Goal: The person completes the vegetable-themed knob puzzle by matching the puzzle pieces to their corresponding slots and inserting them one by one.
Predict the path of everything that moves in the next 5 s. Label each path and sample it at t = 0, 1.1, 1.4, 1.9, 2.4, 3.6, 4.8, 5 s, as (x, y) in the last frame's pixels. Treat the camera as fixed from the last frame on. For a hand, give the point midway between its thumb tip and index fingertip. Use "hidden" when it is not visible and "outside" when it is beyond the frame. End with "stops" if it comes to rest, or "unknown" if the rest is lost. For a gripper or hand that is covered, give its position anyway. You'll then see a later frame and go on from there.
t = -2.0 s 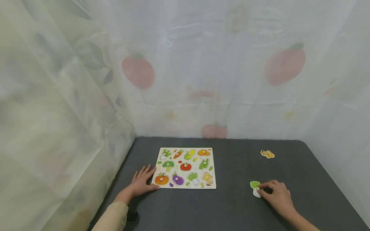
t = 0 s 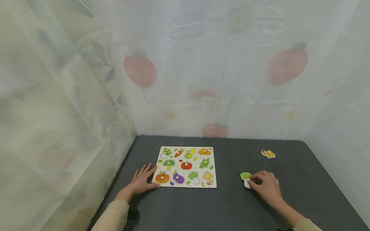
green and white cabbage puzzle piece: (247, 180) (210, 172) (204, 174) (196, 177) stops
right hand: (245, 183) (207, 175) (201, 176) (194, 178) (192, 179) (191, 179) (191, 179) (193, 176)

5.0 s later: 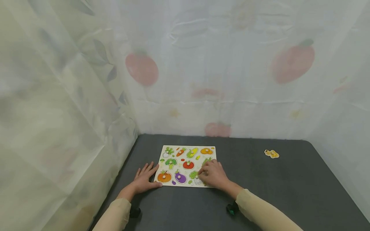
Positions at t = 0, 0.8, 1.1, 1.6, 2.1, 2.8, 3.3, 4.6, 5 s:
yellow mushroom puzzle piece: (272, 154) (272, 154) (271, 153) (271, 153) (270, 152) (270, 153) (263, 155) (230, 164) (224, 167)
right hand: (195, 176) (248, 156) (268, 155) (274, 155) (274, 155) (274, 154) (262, 154) (227, 165) (220, 168)

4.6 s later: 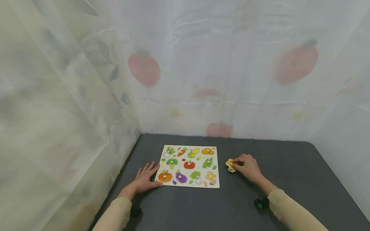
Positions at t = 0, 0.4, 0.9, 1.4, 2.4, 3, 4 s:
yellow mushroom puzzle piece: (231, 166) (224, 168) (217, 173) (213, 175) stops
right hand: (228, 165) (221, 169) (213, 173) (208, 176) (207, 177) stops

